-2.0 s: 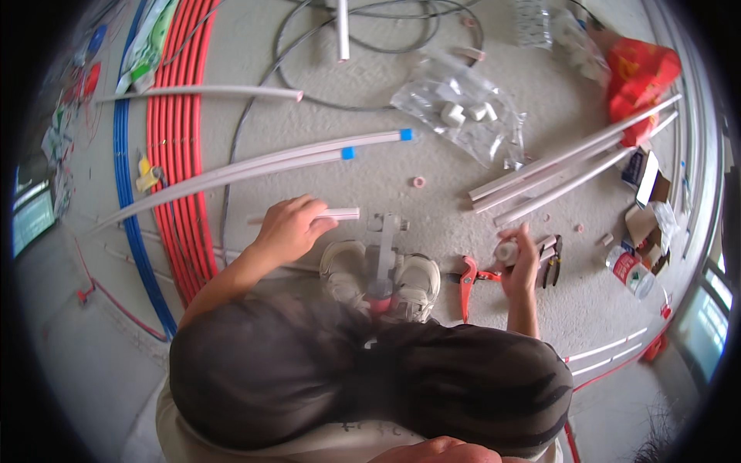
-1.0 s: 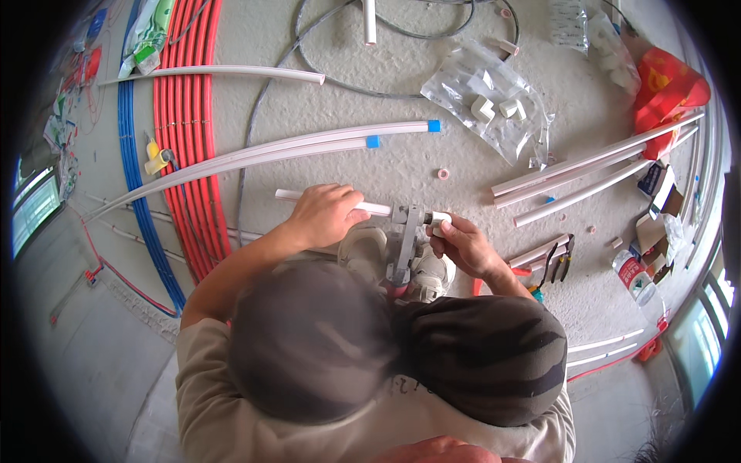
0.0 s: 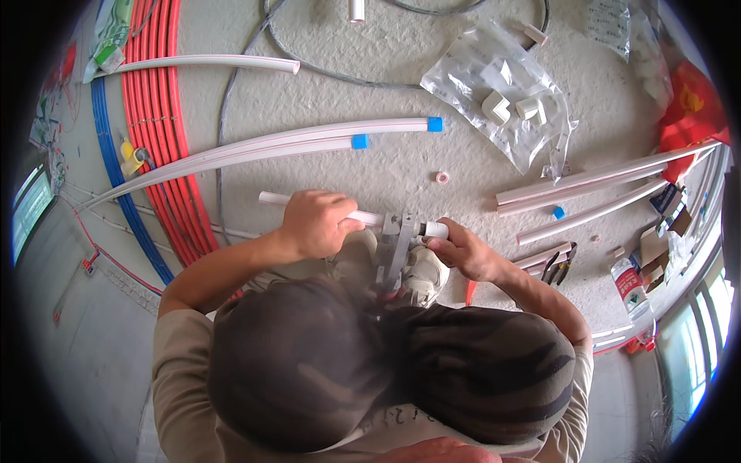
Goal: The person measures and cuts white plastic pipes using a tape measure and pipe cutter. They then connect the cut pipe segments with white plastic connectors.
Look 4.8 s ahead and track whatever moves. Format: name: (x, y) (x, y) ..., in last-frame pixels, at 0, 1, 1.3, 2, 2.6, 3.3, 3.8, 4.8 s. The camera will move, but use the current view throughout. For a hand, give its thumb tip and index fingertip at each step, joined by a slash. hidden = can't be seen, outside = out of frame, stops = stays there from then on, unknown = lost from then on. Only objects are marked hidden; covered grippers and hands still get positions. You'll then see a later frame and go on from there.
short white plastic pipe: (323, 208) (320, 216) (317, 221) (317, 222) (318, 221) (327, 205) stops
left hand: (359, 224)/(345, 218) (358, 233)/(345, 228) (357, 237)/(343, 233) (360, 240)/(345, 235) (363, 238)/(348, 232) (378, 218)/(360, 211) stops
right hand: (428, 239)/(432, 243) (418, 253)/(429, 242) (417, 256)/(427, 241) (416, 258)/(425, 243) (416, 252)/(425, 241) (425, 233)/(431, 233) stops

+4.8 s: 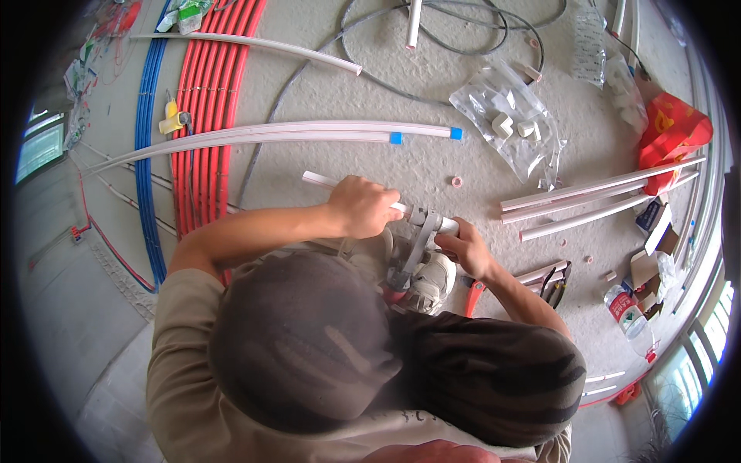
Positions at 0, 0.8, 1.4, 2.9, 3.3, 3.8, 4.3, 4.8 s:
short white plastic pipe: (355, 193) (353, 193) (346, 205) (370, 222) (371, 222) (374, 225) (371, 226) (527, 229)
white plastic elbow connector: (449, 228) (448, 229) (452, 231) (472, 259) (466, 259) (464, 260) (461, 263) (508, 254)
left hand: (399, 215)/(381, 209) (389, 215)/(375, 207) (371, 220)/(373, 204) (413, 252)/(400, 237) (415, 255)/(404, 240) (417, 253)/(406, 244) (414, 257)/(405, 245) (424, 382)/(113, 71)
right hand: (437, 238)/(439, 238) (447, 226)/(440, 238) (456, 223)/(444, 240) (478, 260)/(456, 256) (469, 262)/(454, 260) (467, 262)/(451, 265) (459, 270)/(448, 267) (506, 272)/(493, 233)

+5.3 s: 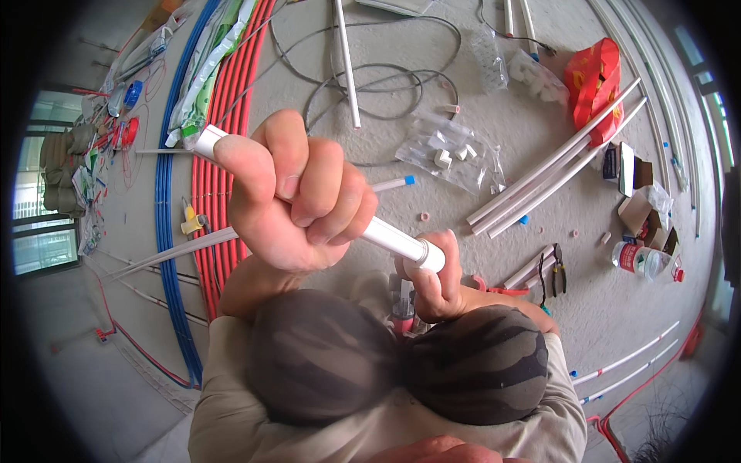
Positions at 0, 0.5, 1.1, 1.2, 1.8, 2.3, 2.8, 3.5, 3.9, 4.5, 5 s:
short white plastic pipe: (310, 199) (337, 222) (391, 150) (393, 152) (389, 152) (389, 175) (399, 177) (404, 171) (400, 184) (322, 206) (328, 220)
white plastic elbow connector: (430, 257) (438, 274) (417, 243) (417, 244) (411, 248) (405, 263) (412, 265) (412, 257) (408, 264) (397, 264) (404, 261)
left hand: (212, 151)/(284, 185) (236, 216)/(307, 232) (388, 64)/(389, 112) (390, 70)/(388, 120) (403, 78)/(390, 119) (415, 126)/(403, 163) (426, 132)/(413, 168) (436, 132)/(415, 161) (426, 151)/(407, 185) (309, 195)/(333, 218) (331, 229)/(341, 233)
right hand: (412, 268)/(412, 246) (410, 283)/(412, 279) (423, 250)/(403, 239) (423, 251)/(404, 241) (426, 251)/(395, 243) (382, 280)/(392, 270) (392, 283)/(398, 271) (387, 273)/(400, 262) (386, 283)/(395, 273) (407, 261)/(378, 257) (410, 265)/(387, 253)

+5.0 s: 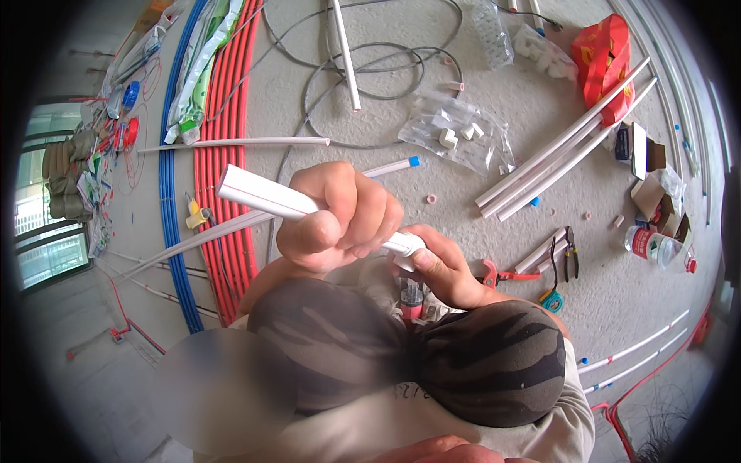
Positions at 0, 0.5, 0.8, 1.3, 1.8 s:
short white plastic pipe: (317, 215) (310, 194) (308, 193) (295, 167) (333, 208)
white plastic elbow connector: (409, 250) (418, 240) (418, 236) (404, 233) (410, 264)
left hand: (319, 228)/(334, 228) (299, 172)/(329, 198) (301, 170)/(328, 194) (282, 139)/(321, 168) (356, 209)/(366, 234)
right hand: (415, 255)/(392, 241) (396, 256)/(412, 218) (394, 249)/(414, 214) (399, 256)/(397, 222) (378, 278)/(379, 256)

